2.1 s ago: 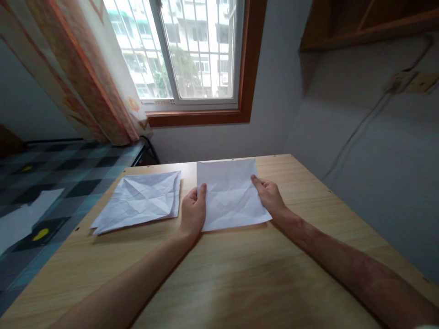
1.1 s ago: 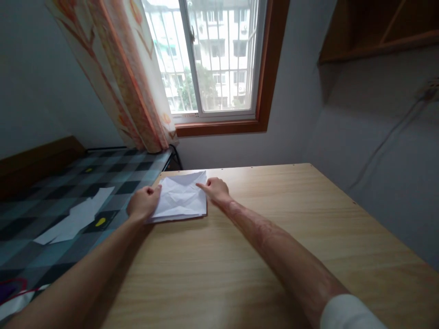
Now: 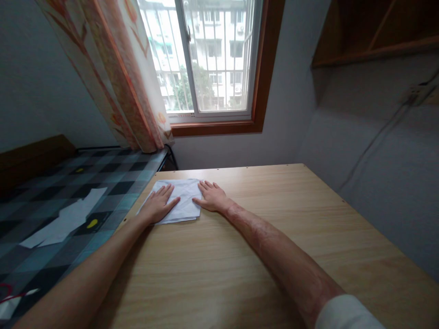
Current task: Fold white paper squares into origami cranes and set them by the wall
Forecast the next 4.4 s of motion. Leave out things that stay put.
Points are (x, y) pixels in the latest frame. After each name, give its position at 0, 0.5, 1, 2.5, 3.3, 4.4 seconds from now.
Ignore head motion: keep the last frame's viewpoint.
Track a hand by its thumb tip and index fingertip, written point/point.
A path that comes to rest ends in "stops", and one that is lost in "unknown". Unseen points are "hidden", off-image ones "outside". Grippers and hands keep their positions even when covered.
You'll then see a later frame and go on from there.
creased white paper square: (178, 198) (178, 198) (178, 198) (178, 198) (177, 191) (242, 208)
left hand: (178, 198)/(174, 187) (206, 198)/(200, 178) (240, 227)/(238, 201) (226, 216)/(226, 193) (186, 207)/(188, 192) (243, 236)/(244, 209)
right hand: (192, 200)/(197, 184) (250, 202)/(250, 182) (257, 218)/(255, 196) (260, 214)/(258, 193) (260, 215)/(257, 197) (264, 215)/(251, 205)

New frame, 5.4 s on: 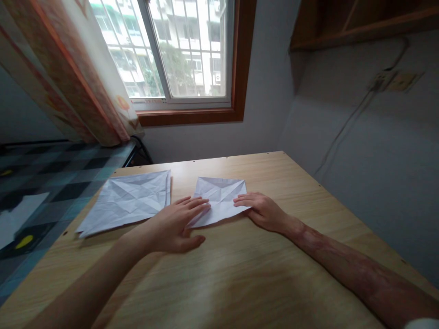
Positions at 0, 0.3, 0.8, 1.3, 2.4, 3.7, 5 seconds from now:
creased white paper square: (219, 199) (222, 195) (222, 200) (221, 201) (219, 196) (221, 210) (221, 205)
left hand: (201, 237)/(214, 210) (200, 213)/(202, 217) (201, 208)/(195, 202) (214, 224)/(218, 207) (196, 200)/(195, 200) (210, 222)/(222, 202) (220, 218)/(224, 217)
right hand: (246, 209)/(233, 208) (245, 200)/(243, 206) (247, 200)/(245, 180) (242, 209)/(234, 198) (242, 197)/(240, 200) (236, 222)/(223, 208) (250, 224)/(239, 216)

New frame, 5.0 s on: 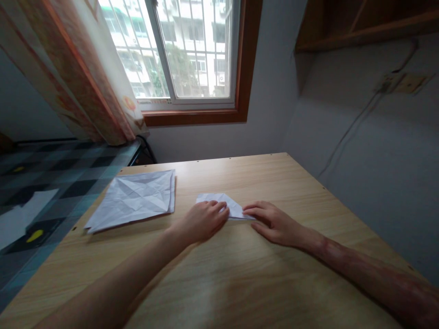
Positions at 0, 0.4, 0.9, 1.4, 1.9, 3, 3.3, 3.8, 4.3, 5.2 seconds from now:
creased white paper square: (224, 205) (224, 203) (223, 198) (229, 193) (233, 201) (223, 205) (223, 207) stops
left hand: (223, 218)/(227, 217) (218, 212)/(222, 211) (231, 213)/(223, 211) (223, 186)/(221, 188) (207, 199)/(201, 199) (220, 217)/(224, 199) (222, 215)/(225, 196) (222, 220)/(224, 197) (221, 219)/(223, 199) (211, 201)/(217, 199)
right hand: (253, 225)/(242, 216) (247, 220)/(239, 215) (242, 209)/(240, 212) (236, 201)/(233, 196) (239, 199)/(240, 198) (231, 219)/(222, 196) (232, 220)/(221, 199) (238, 234)/(226, 207) (248, 225)/(242, 220) (230, 206)/(230, 199)

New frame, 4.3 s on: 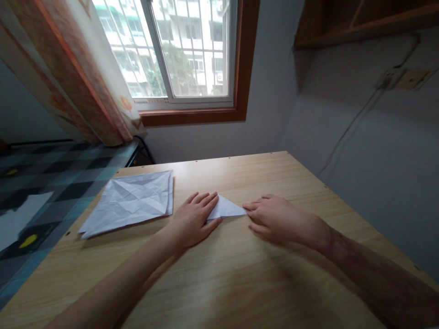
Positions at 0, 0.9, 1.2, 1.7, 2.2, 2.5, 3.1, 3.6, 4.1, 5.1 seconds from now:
left hand: (221, 220)/(223, 200) (211, 202)/(217, 199) (209, 208)/(218, 204) (218, 213)/(220, 211) (218, 213)/(218, 209) (214, 206)/(216, 206) (219, 211)/(224, 208) (218, 212)/(227, 210) (217, 211)/(228, 201) (217, 211)/(224, 202)
right hand: (249, 226)/(243, 221) (230, 206)/(230, 200) (238, 205)/(223, 200) (234, 213)/(222, 207) (235, 210)/(234, 210) (233, 212)/(237, 213) (233, 206)/(237, 192) (238, 204)/(238, 199) (230, 217)/(221, 201) (233, 240)/(229, 203)

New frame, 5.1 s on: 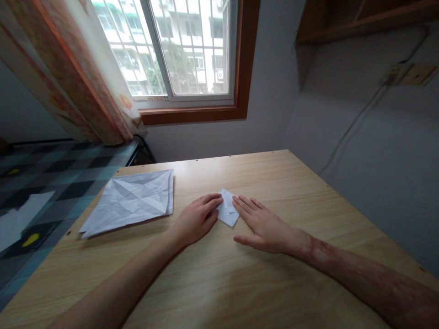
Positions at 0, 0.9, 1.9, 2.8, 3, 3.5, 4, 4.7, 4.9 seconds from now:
left hand: (217, 211)/(225, 202) (223, 219)/(228, 208) (227, 232)/(229, 199) (208, 200)/(211, 205) (208, 195)/(209, 202) (216, 203)/(212, 195) (230, 230)/(236, 216) (229, 221)/(230, 210) (222, 215)/(227, 207)
right hand: (234, 240)/(230, 202) (234, 239)/(231, 205) (235, 243)/(222, 216) (231, 214)/(228, 204) (228, 203)/(224, 203) (233, 199)/(231, 201) (237, 200)/(233, 189) (235, 204)/(230, 195) (234, 206)/(227, 196)

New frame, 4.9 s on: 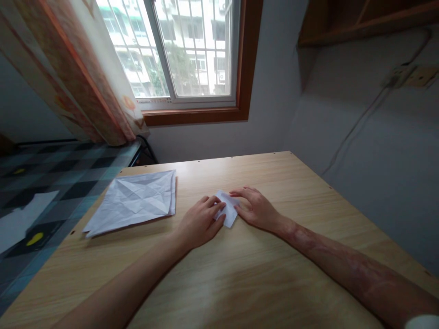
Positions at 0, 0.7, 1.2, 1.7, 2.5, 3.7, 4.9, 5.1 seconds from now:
creased white paper square: (227, 207) (219, 209) (217, 208) (216, 205) (219, 207) (222, 210) (219, 218) (218, 216)
left hand: (224, 216)/(229, 208) (216, 207)/(218, 196) (213, 206)/(216, 193) (215, 206)/(210, 191) (215, 207)/(221, 201) (216, 210)/(223, 196) (211, 204)/(216, 205) (209, 204)/(213, 206)
right hand: (236, 207)/(229, 197) (231, 223)/(217, 209) (233, 226)/(217, 217) (229, 226)/(217, 209) (230, 224)/(219, 210) (230, 227)/(220, 217) (229, 214)/(232, 201) (228, 214)/(231, 206)

